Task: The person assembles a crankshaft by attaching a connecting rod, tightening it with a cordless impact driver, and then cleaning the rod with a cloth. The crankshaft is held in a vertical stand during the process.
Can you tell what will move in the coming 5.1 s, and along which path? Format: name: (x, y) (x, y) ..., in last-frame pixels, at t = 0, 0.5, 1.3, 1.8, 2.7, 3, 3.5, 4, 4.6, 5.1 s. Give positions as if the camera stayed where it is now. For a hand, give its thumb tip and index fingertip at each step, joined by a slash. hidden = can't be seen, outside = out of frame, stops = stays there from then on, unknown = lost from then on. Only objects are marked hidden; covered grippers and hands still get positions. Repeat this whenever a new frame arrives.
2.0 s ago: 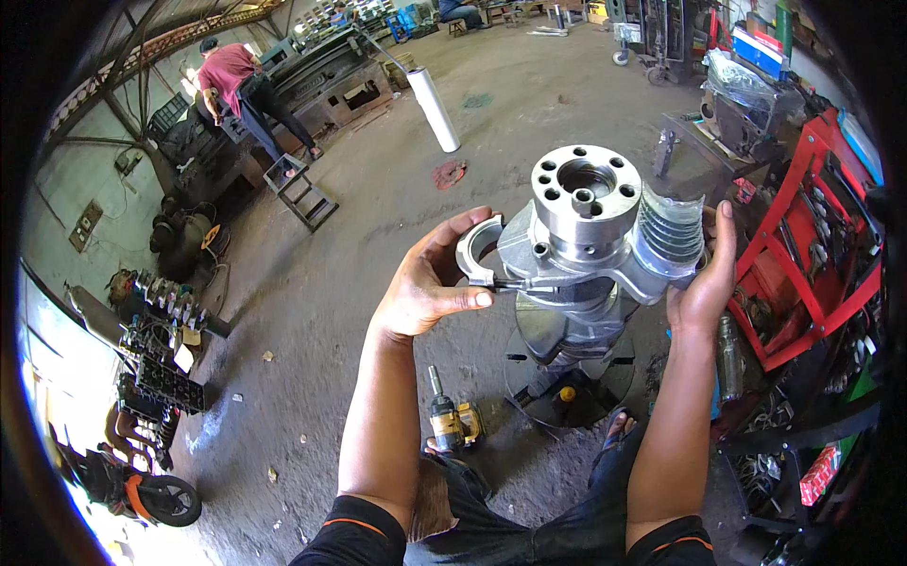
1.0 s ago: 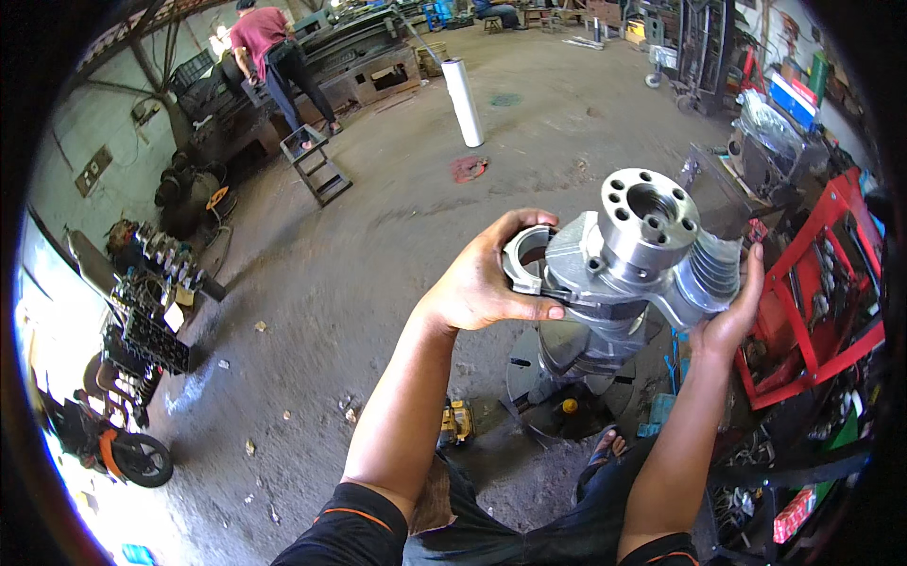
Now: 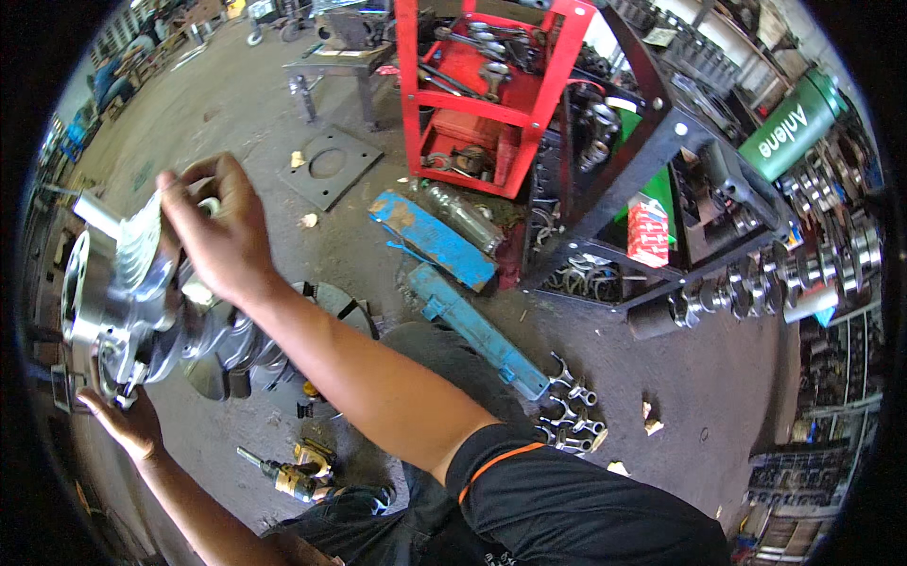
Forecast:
steel connecting rod: (191, 233) (184, 225) (180, 251) (184, 241) (186, 240) (186, 240) (186, 240) hidden hidden hidden
long dark steel bolt: hidden hidden hidden hidden hidden hidden hidden hidden (143, 527) (109, 374)
left hand: (79, 392)/(94, 345) (75, 384)/(76, 345) (66, 422)/(81, 365) (90, 410)/(109, 366) (91, 419)/(101, 365) (93, 417)/(107, 366) (104, 427)/(117, 389) (104, 454)/(109, 411) (172, 521)/(133, 508) (106, 370)/(102, 381)
right hand: (165, 182)/(189, 188) (162, 176)/(192, 177) (154, 251)/(220, 168) (171, 251)/(209, 184) (174, 264)/(226, 166) (173, 268)/(216, 172) (684, 3)/outside (679, 59)/(670, 40) (160, 552)/(126, 533) (278, 107)/(265, 122)

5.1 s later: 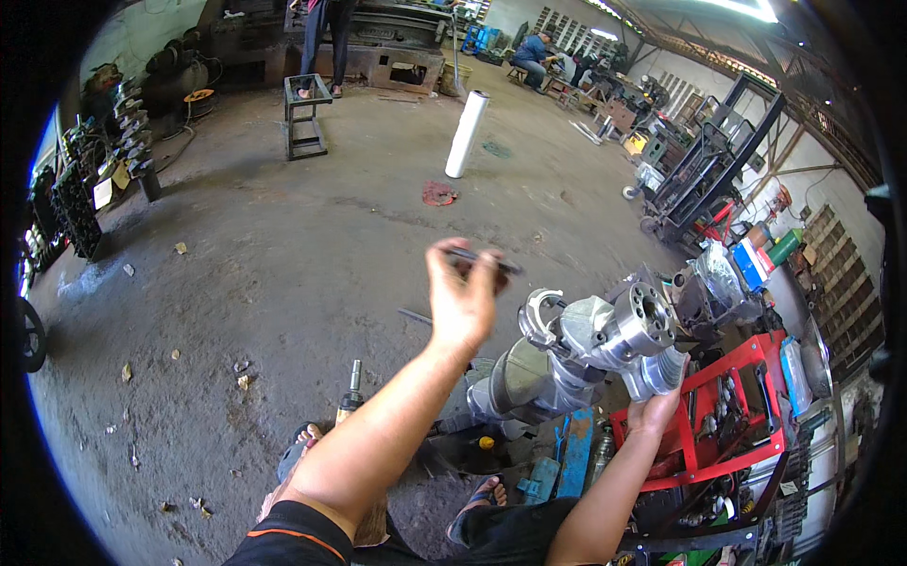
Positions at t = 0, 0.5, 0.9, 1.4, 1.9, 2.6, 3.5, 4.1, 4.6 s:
long dark steel bolt: (482, 260) (487, 271) (477, 313) (460, 284) (480, 291) (477, 301) (511, 324) (486, 305) (474, 301)
left hand: (490, 260)/(465, 244) (485, 266)/(469, 246) (472, 310)/(455, 284) (458, 280)/(436, 259) (479, 289)/(462, 264) (474, 294)/(460, 268) (495, 295)/(517, 311) (488, 311)/(498, 298) (494, 310)/(486, 293)

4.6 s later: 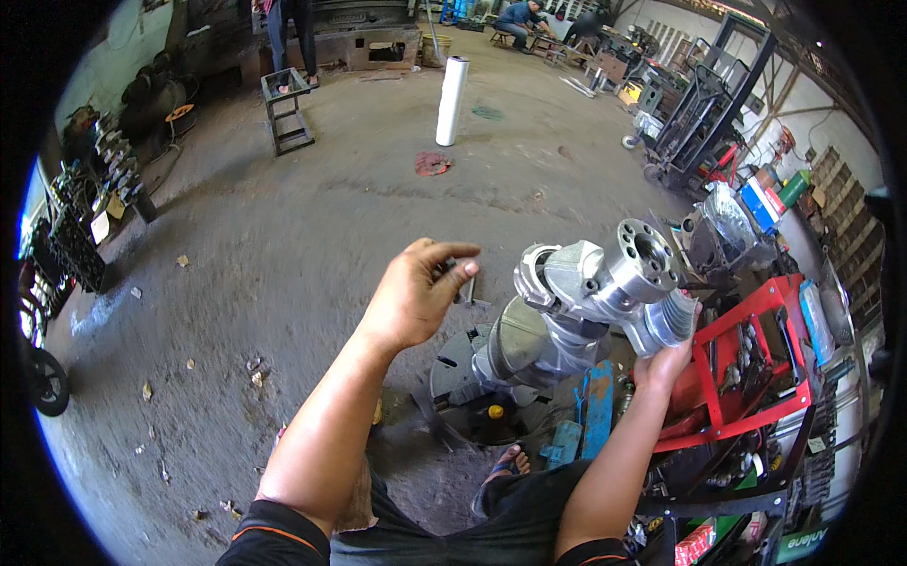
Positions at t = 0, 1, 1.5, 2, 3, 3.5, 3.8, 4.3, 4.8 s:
long dark steel bolt: (453, 262) (424, 233) (397, 256) (455, 285) (463, 273) (467, 266) (425, 225) (454, 241) (464, 252)
left hand: (475, 269)/(467, 252) (395, 218)/(418, 238) (391, 229)/(414, 239) (435, 236)/(456, 250) (520, 256)/(514, 260) (460, 234)/(452, 248) (400, 199)/(411, 218) (445, 224)/(440, 229) (459, 237)/(451, 237)
right hand: (701, 309)/(674, 290) (702, 301)/(686, 282) (700, 310)/(687, 282) (707, 325)/(696, 305) (708, 331)/(700, 309) (698, 327)/(685, 309) (687, 333)/(680, 309) stops

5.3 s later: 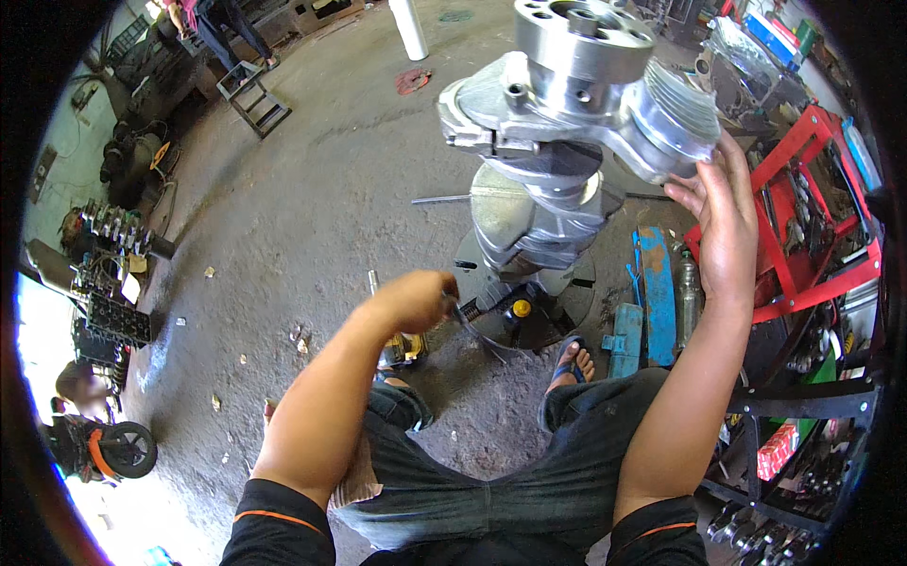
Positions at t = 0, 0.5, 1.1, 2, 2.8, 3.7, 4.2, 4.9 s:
long dark steel bolt: (453, 304) hidden hidden (446, 166) (423, 144) (414, 138) (439, 143) (396, 137)
left hand: (453, 302)/(450, 296) (469, 284)/(460, 261) (532, 128)/(516, 96) (435, 175)/(442, 165) (412, 145)/(421, 136) (405, 136)/(411, 127) (422, 120)/(433, 120) (369, 132)/(382, 129)
right hand: (706, 151)/(705, 125) (709, 157)/(713, 137) (746, 106)/(759, 81) (695, 157)/(695, 146) (703, 160)/(693, 146) (705, 157)/(694, 148) (800, 207)/(782, 191) (633, 372)/(653, 383)

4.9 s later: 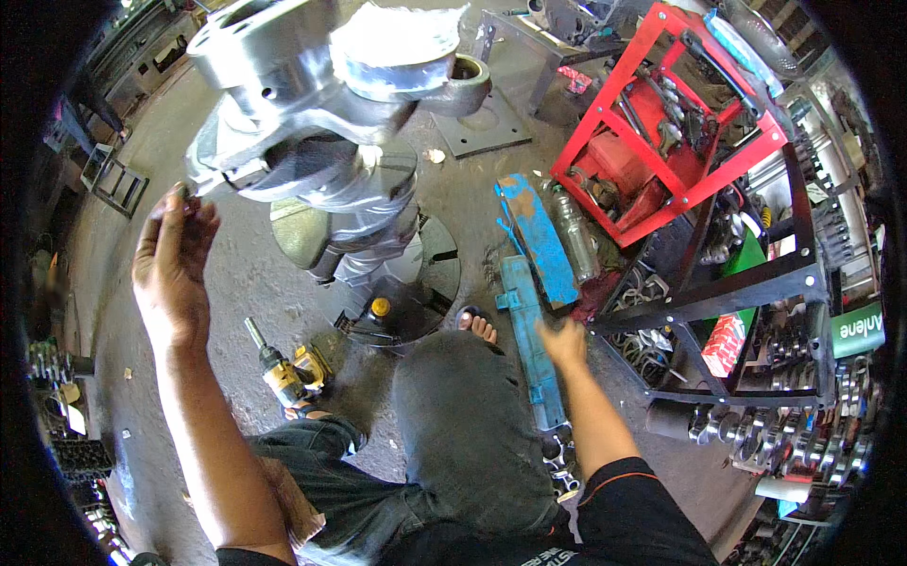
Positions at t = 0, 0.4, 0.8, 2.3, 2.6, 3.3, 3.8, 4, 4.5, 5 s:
steel connecting rod: (432, 93) (432, 93) hidden hidden hidden hidden (486, 103) (483, 101) (493, 100) hidden
long dark steel bolt: (194, 195) (161, 202) hidden hidden hidden hidden (229, 195) (231, 198) (245, 195) hidden
long teal metal tool case: (533, 342) (528, 329) (504, 294) stops
left hand: (168, 203)/(182, 192) (148, 226)/(161, 213) (187, 208)/(197, 197) (258, 193)/(247, 192) (261, 178)/(240, 183) (216, 215)/(220, 208) (219, 198)/(217, 204) (227, 205)/(230, 214) (239, 211)/(232, 211) (280, 216)/(257, 216)
right hand: (538, 323)/(564, 325) (547, 369)/(555, 371) (559, 345)/(568, 340) unknown

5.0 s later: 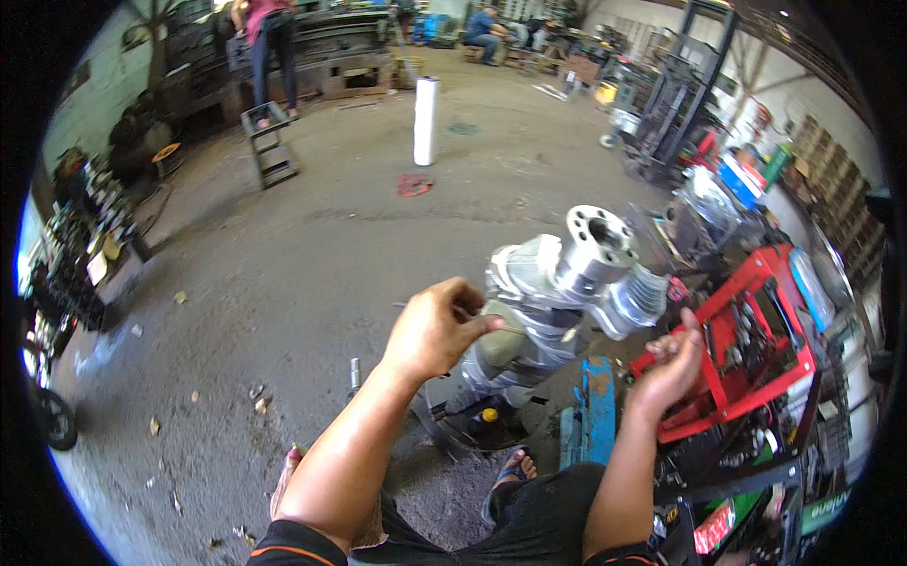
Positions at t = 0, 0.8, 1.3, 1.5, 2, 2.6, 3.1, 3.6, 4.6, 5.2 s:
small steel socket: hidden (539, 369) (526, 388) (525, 363) (481, 248) (506, 253) (503, 252) (490, 253) hidden hidden
left hand: (503, 323)/(474, 309) (476, 314)/(457, 296) (518, 411)/(539, 367) (504, 378)/(521, 348) (481, 257)/(481, 245) (500, 263)/(503, 251) (496, 256)/(499, 252) (486, 252)/(490, 240) (484, 245)/(488, 241) (486, 254)/(493, 247)
right hand: (695, 333)/(684, 311) (557, 367)/(547, 318) (548, 378)/(530, 319) (568, 395)/(566, 328) (695, 300)/(674, 276) (696, 299)/(660, 266) (679, 315)/(644, 275) (667, 315)/(639, 281) (664, 315)/(640, 281) (660, 315)/(634, 287)

